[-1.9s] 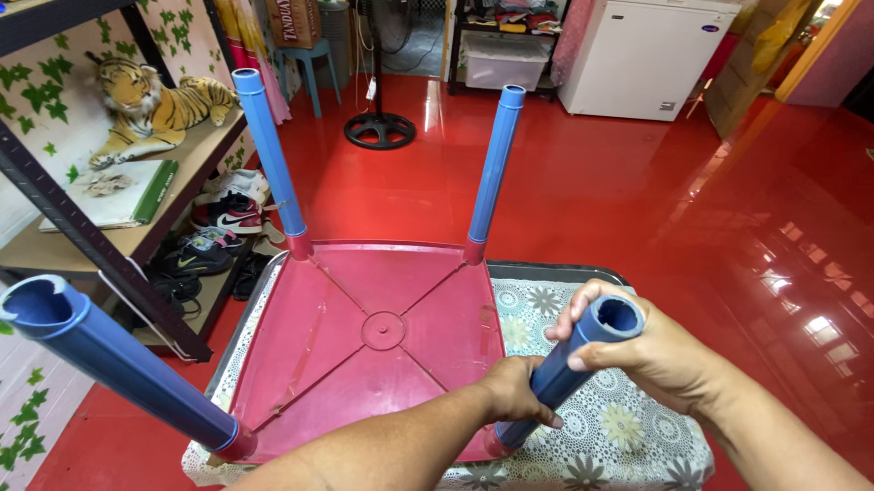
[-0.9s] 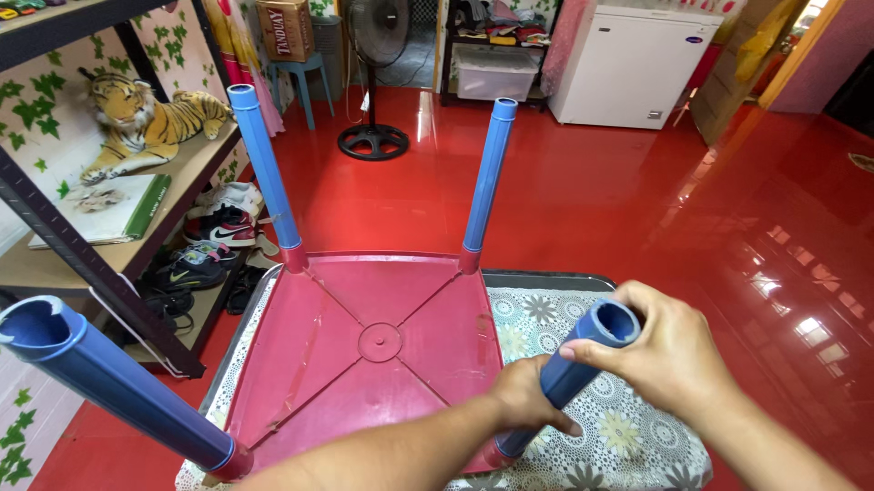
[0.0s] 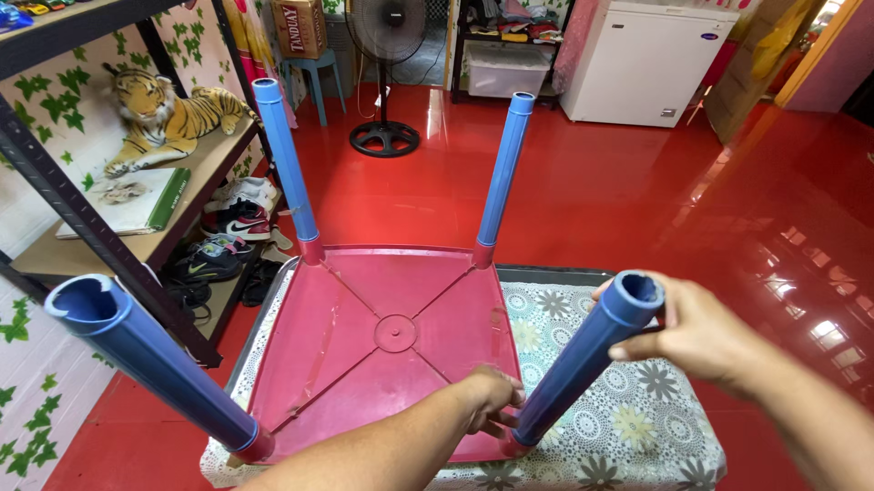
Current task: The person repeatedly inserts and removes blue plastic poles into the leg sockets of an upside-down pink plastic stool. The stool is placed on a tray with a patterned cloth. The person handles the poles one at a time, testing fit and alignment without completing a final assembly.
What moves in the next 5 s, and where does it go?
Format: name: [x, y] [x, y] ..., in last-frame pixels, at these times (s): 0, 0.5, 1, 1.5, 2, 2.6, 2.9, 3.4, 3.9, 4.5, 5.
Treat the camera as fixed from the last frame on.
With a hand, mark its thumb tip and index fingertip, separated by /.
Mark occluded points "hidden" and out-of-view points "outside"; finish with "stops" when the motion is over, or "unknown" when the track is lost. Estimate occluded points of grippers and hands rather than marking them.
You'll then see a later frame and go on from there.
blue plastic pole: [580, 357] [612, 307] [590, 328] [560, 367] [528, 386] [522, 368] stops
blue plastic pole: [503, 172] [503, 172] [503, 172] [503, 172] [503, 172] [503, 172] [509, 152] [517, 138] [526, 138] [529, 126] [520, 124]
left hand: [517, 397]/[523, 394] [544, 297]/[578, 322] [565, 254]/[555, 252] [533, 279]/[498, 278] [508, 304]/[481, 313] [498, 279]/[476, 293] [490, 263]/[469, 280] [488, 222]/[471, 213] [510, 192]/[494, 176] [514, 176]/[492, 164] [516, 177]/[498, 162]
right hand: [608, 352]/[599, 304] [646, 331]/[601, 272] [636, 359]/[653, 350] [572, 418]/[583, 412] [537, 429]/[546, 424] [539, 320]/[552, 325] [495, 141]/[528, 122] [496, 143]/[500, 128] [491, 134]/[505, 120] [499, 142]/[509, 124] [499, 142]/[515, 128]

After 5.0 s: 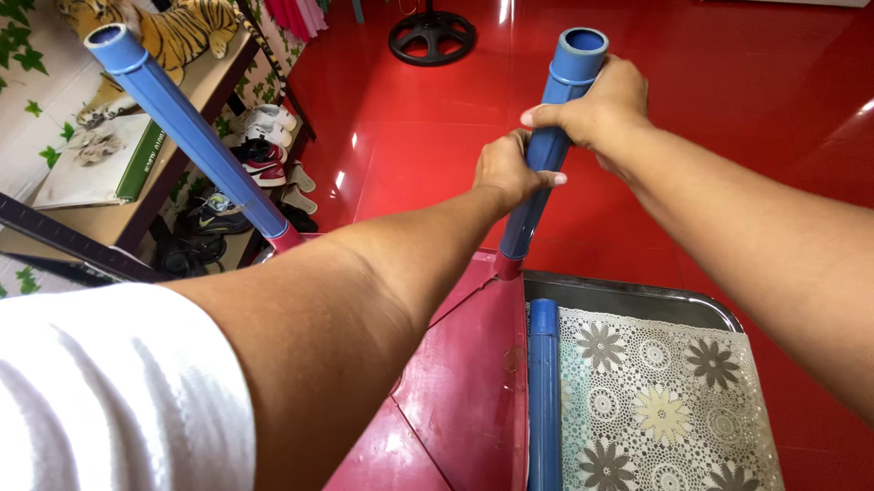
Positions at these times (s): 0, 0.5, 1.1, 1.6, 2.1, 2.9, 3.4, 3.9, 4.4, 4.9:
blue plastic pole: [545, 153] [512, 135] [520, 144] [506, 137] [536, 95] [607, 335] [594, 456] [584, 449] [564, 416] [564, 416]
left hand: [561, 184]/[536, 146] [549, 183]/[535, 153] [544, 182]/[532, 153] [514, 185]/[508, 203] [503, 153]/[527, 162] [636, 205]/[597, 161] [556, 324]/[539, 324] [513, 326]/[490, 327] [427, 294]/[383, 268] [308, 260]/[268, 247]
right hand: [531, 123]/[569, 92] [534, 109]/[569, 77] [546, 109]/[585, 76] [550, 113]/[561, 60] [589, 62]/[567, 19] [593, 400]/[634, 381] outside outside [564, 400]/[600, 350] [359, 266]/[384, 200]

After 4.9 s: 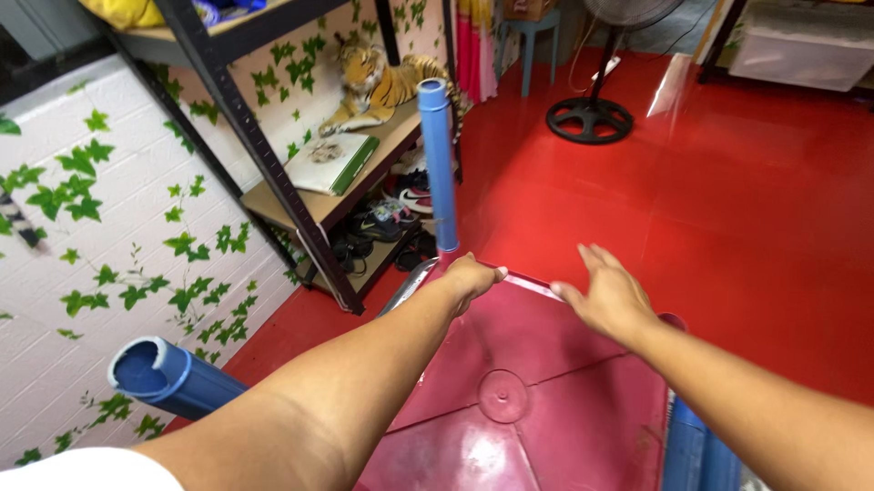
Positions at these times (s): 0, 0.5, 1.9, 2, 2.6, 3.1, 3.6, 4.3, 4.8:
blue plastic pole: [440, 166] [455, 161] [462, 151] [466, 148] [464, 152] [460, 156] [460, 154] [458, 155] [450, 157]
left hand: [505, 271]/[466, 252] [461, 219]/[446, 220] [469, 187]/[458, 170] [470, 190]/[458, 172] [470, 191]/[459, 178] [477, 200]/[466, 179] [472, 202]/[461, 184] [467, 199]/[457, 183] [465, 204]/[452, 181]
right hand: [557, 287]/[589, 241] [442, 146]/[475, 123] [427, 140]/[459, 121] [436, 143]/[463, 125] [441, 153]/[476, 132] [436, 155]/[451, 130] [441, 155]/[437, 134] [436, 158]/[448, 139] [442, 160]/[440, 136]

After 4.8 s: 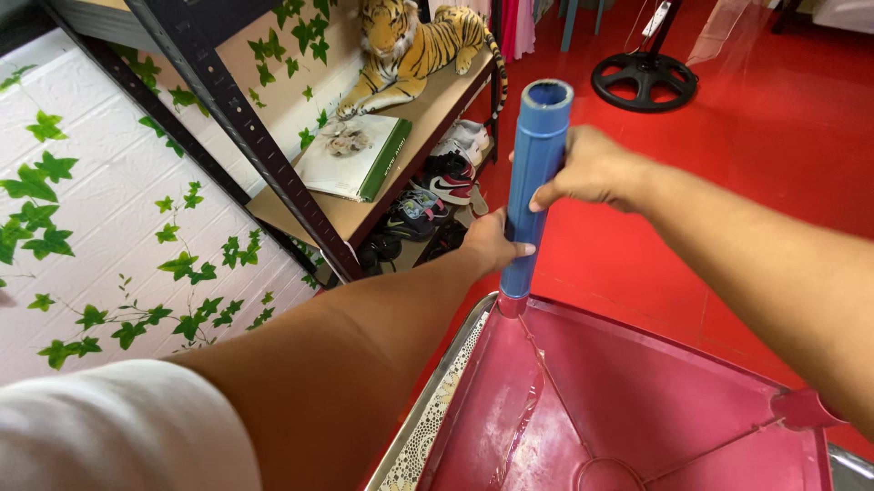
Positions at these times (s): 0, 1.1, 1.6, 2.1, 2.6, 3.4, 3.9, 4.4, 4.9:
blue plastic pole: [529, 191] [555, 132] [651, 229] outside outside outside outside stops
left hand: [541, 252]/[516, 213] [505, 240]/[498, 243] [506, 143]/[537, 161] outside/[847, 217] outside outside outside outside outside
right hand: [528, 206]/[520, 165] [568, 90]/[589, 31] [750, 357]/[831, 272] outside outside outside outside outside outside

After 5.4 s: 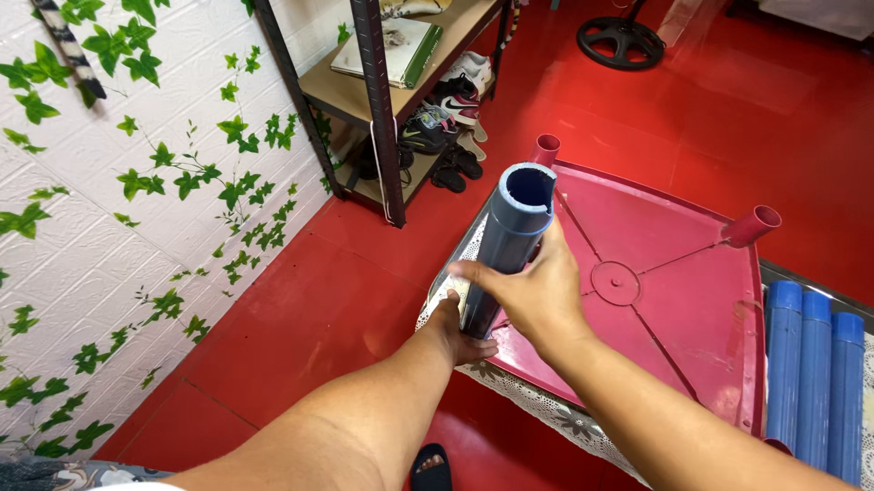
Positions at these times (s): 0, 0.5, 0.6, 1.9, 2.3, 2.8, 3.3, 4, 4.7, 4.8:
blue plastic pole with chipped end: [500, 256] [500, 264] [498, 262] [500, 260] [497, 262] [501, 256] [556, 181] outside outside outside
left hand: [452, 291]/[467, 326] [461, 319]/[479, 320] [480, 320]/[486, 321] [456, 318]/[476, 332] [457, 320]/[475, 327] [452, 321]/[472, 331] [450, 325]/[473, 333] [583, 207]/[593, 245] outside outside
right hand: [459, 270]/[510, 217] [463, 284]/[487, 236] [456, 285]/[480, 251] [469, 329]/[465, 296] [478, 329]/[479, 291] [489, 327]/[464, 274] [547, 261]/[490, 228] [777, 270]/[802, 213] outside outside

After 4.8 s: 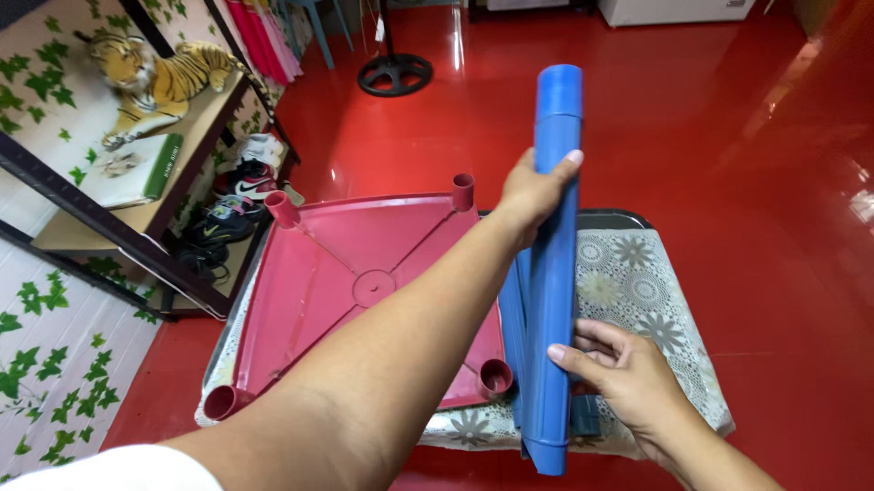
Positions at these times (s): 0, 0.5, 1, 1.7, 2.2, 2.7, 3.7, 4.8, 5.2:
blue plastic pole with chipped end: [552, 270] [611, 338] [595, 329] [576, 327] [576, 327] [576, 327] [630, 313] [611, 71] [505, 60]
pink plastic stool seat: [374, 289] [374, 289] [374, 289] [365, 286] [363, 282] [370, 280] [367, 269] stops
left hand: [578, 155]/[547, 158] [490, 328]/[476, 344] [393, 379]/[391, 392] [308, 405]/[305, 415] [307, 386]/[301, 408] [333, 414]/[311, 407] [431, 328]/[397, 317] [579, 184]/[562, 153] [506, 133]/[490, 106]
right hand: [558, 348]/[571, 328] [615, 380]/[629, 381] [603, 377]/[623, 373] [462, 382]/[472, 363] [461, 401]/[464, 381] [467, 383]/[483, 356] [665, 372]/[696, 372] [642, 4]/outside outside

